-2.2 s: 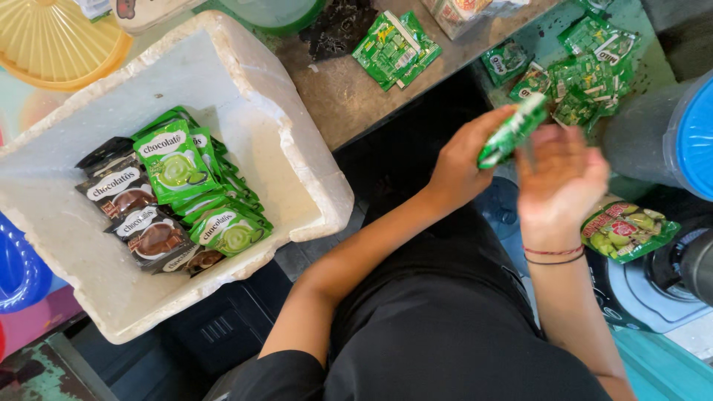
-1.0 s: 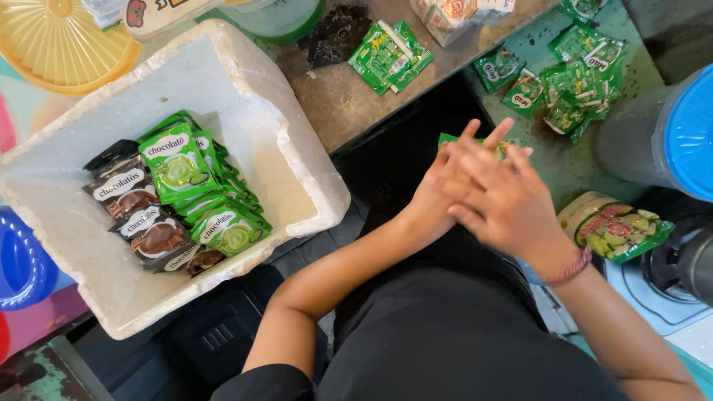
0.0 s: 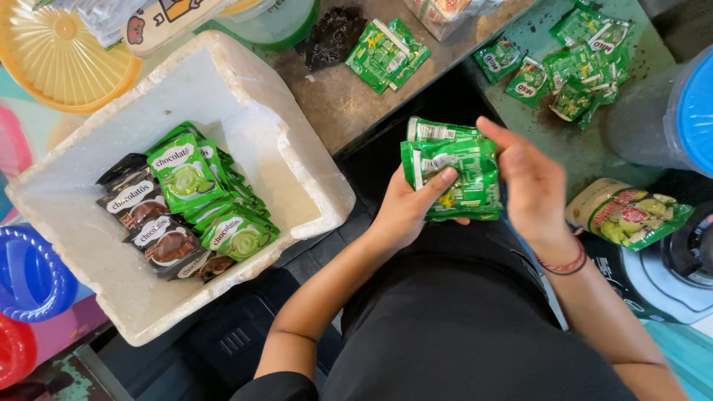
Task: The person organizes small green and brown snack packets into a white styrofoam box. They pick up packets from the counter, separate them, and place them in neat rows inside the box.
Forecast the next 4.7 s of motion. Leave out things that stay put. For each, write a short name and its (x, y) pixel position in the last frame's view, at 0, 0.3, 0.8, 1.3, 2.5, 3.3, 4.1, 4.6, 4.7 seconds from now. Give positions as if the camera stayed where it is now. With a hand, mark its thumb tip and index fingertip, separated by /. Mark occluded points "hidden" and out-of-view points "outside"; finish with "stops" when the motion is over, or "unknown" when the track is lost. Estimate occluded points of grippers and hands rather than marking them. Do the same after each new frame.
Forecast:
stack of green Milo packets: (451, 169) (440, 169) (426, 163) (414, 190) (399, 209) (423, 192) (407, 210) (390, 217) (387, 214)
green Milo packet: hidden hidden hidden (499, 165) (369, 51) (369, 51) (369, 51) hidden hidden
green Milo packet: hidden hidden hidden hidden hidden hidden (460, 114) (376, 40) (379, 46)
left hand: (451, 177)/(453, 156) (445, 178)/(445, 160) (431, 172)/(429, 148) (434, 207)/(437, 179) (404, 234)/(387, 195) (421, 198)/(413, 173) (406, 217)/(403, 194) (381, 218)/(382, 196) (386, 218)/(380, 197)
right hand: (481, 169)/(493, 120) (445, 207)/(425, 154) (475, 170)/(482, 118) (507, 170)/(501, 156) (414, 120)/(396, 109) (456, 193)/(441, 150) (472, 111)/(470, 99) (389, 89)/(378, 58) (426, 122)/(400, 99)

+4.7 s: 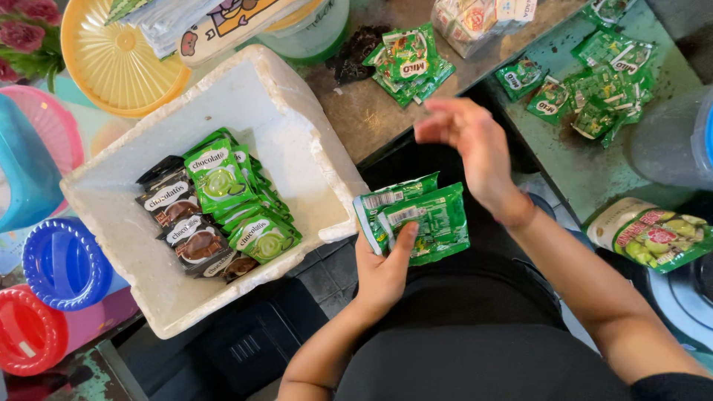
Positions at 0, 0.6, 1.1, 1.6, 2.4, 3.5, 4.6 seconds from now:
stack of green Milo packets: (414, 221) (448, 194) (444, 186) (468, 178) (463, 157) (433, 155) (489, 191)
left hand: (413, 225)/(407, 205) (448, 197)/(450, 181) (426, 189)/(434, 177) (428, 194)/(438, 158) (434, 189)/(432, 168) (428, 189)/(430, 172) (462, 272)/(465, 259)
right hand: (456, 132)/(429, 109) (472, 216)/(453, 174) (528, 170)/(519, 144) (504, 188)/(495, 198) (469, 221)/(461, 199) (522, 166)/(520, 129) (498, 182)/(482, 174)

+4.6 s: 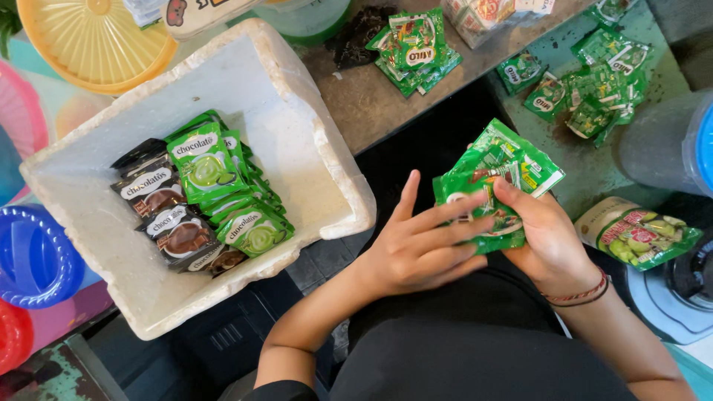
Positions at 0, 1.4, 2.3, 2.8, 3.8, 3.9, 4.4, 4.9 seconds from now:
stack of green Milo packets: (496, 187) (402, 38) (452, 6) stops
bunch of green Milo packets: (588, 118) (588, 118) (664, 89) outside outside outside outside (662, 63)
left hand: (464, 268)/(470, 255) (373, 255)/(377, 240) (567, 148)/(550, 155) (658, 123)/(652, 102) (673, 114)/(668, 98) (659, 110)/(660, 96) (633, 95)/(615, 68) (534, 113)/(514, 91)
right hand: (506, 179)/(490, 169) (396, 93)/(403, 35) (615, 97)/(631, 90) outside outside outside (677, 93)/outside (606, 84)/(666, 77)

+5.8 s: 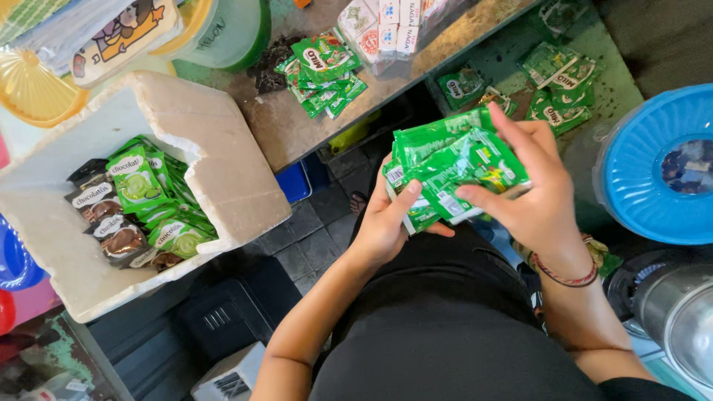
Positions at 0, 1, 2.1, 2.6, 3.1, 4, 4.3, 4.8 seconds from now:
bunch of green Milo packets: (418, 189) (397, 207) (360, 200) (337, 217) (379, 212) (349, 264) (328, 273) (325, 248)
handful of green Milo packets: (468, 162) (447, 148) hidden hidden hidden hidden hidden hidden
green Milo packet: (497, 101) (497, 101) (497, 101) (480, 100) (401, 171) (377, 208) (355, 206) (343, 202)
green Milo packet: (460, 86) (460, 86) (460, 86) (460, 86) (460, 86) (454, 86) (453, 90) (445, 141)
left hand: (412, 184)/(407, 144) (411, 233)/(381, 161) (358, 208)/(344, 171) (332, 223)/(334, 205) (365, 226)/(384, 188) (340, 256)/(354, 249) (307, 270)/(326, 254) (309, 257)/(328, 224)
right hand: (463, 190)/(494, 118) (467, 136)/(475, 112) (411, 174)/(390, 159) (482, 108)/(490, 96) (413, 229)/(394, 207) (452, 95)/(464, 74) (422, 120)/(436, 93) (455, 131)/(452, 124)

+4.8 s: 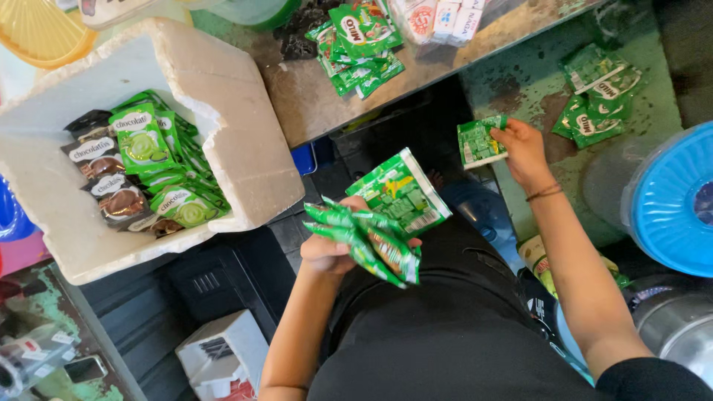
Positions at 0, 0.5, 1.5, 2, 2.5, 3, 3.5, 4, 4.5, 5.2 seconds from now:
bunch of green Milo packets: (365, 239) (429, 195) (388, 180) (369, 206) (366, 209) (432, 201) (426, 210) (402, 206) (373, 172) (354, 186)
green Milo packet: (399, 195) (434, 160) hidden hidden hidden hidden hidden hidden hidden hidden
green Milo packet: (482, 141) (468, 197) hidden hidden hidden hidden hidden hidden hidden hidden
handful of green Milo packets: (602, 72) (602, 72) (602, 72) (630, 64) (618, 65) (487, 196) (542, 165) (507, 196) (406, 217) (358, 191)
left hand: (347, 247)/(372, 214) (432, 208)/(437, 179) (360, 189)/(380, 166) (348, 212)/(361, 188) (347, 215)/(358, 195) (427, 212)/(439, 179) (421, 225)/(428, 184) (395, 220)/(404, 185) (367, 189)/(374, 154) (341, 199)/(354, 171)
right hand: (494, 132)/(492, 125) (490, 167)/(499, 172) (388, 244)/(387, 180) (595, 46)/(627, 44) (628, 56)/(640, 58) (488, 190)/(504, 182) (578, 166)/(570, 162) (500, 217)/(500, 214) (474, 247)/(434, 235) (408, 271)/(372, 237)

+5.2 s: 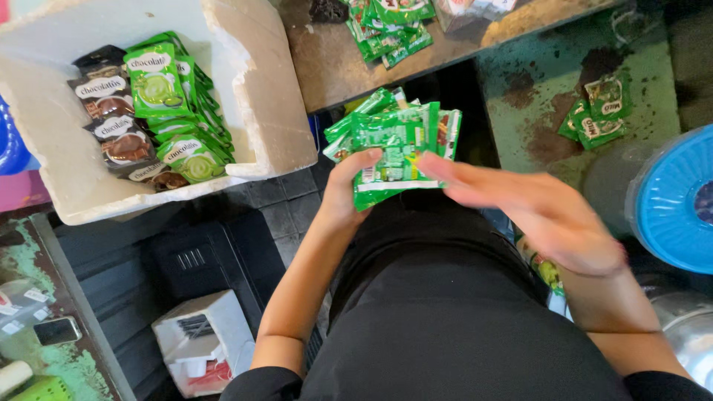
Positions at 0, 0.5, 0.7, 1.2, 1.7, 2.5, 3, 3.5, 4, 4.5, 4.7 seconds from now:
bunch of green Milo packets: (390, 147) (374, 164) (369, 157) (366, 156) (394, 158) (384, 173) (397, 168) (438, 183) (424, 179) (413, 171) (420, 163)
few green Milo packets: (597, 114) (597, 114) (597, 114) (597, 114) (597, 114) (630, 119) (603, 115) (525, 188) (590, 184) (586, 178) (545, 184)
left hand: (376, 157)/(390, 133) (352, 174)/(362, 143) (350, 168)/(360, 140) (347, 162)/(355, 137) (379, 171)/(382, 135) (375, 181)/(375, 156) (384, 172)/(389, 153) (411, 187)/(446, 155) (388, 189)/(416, 151) (375, 180)/(405, 140) (390, 173)/(412, 138)
right hand: (459, 213)/(428, 175) (467, 264)/(431, 258) (460, 205)/(444, 186) (516, 285)/(467, 248) (520, 160)/(505, 151) (558, 119)/(612, 85) (581, 129)/(600, 119) (541, 203)/(515, 173) (619, 197)/(561, 147) (592, 179)/(571, 153) (535, 175)/(558, 149)

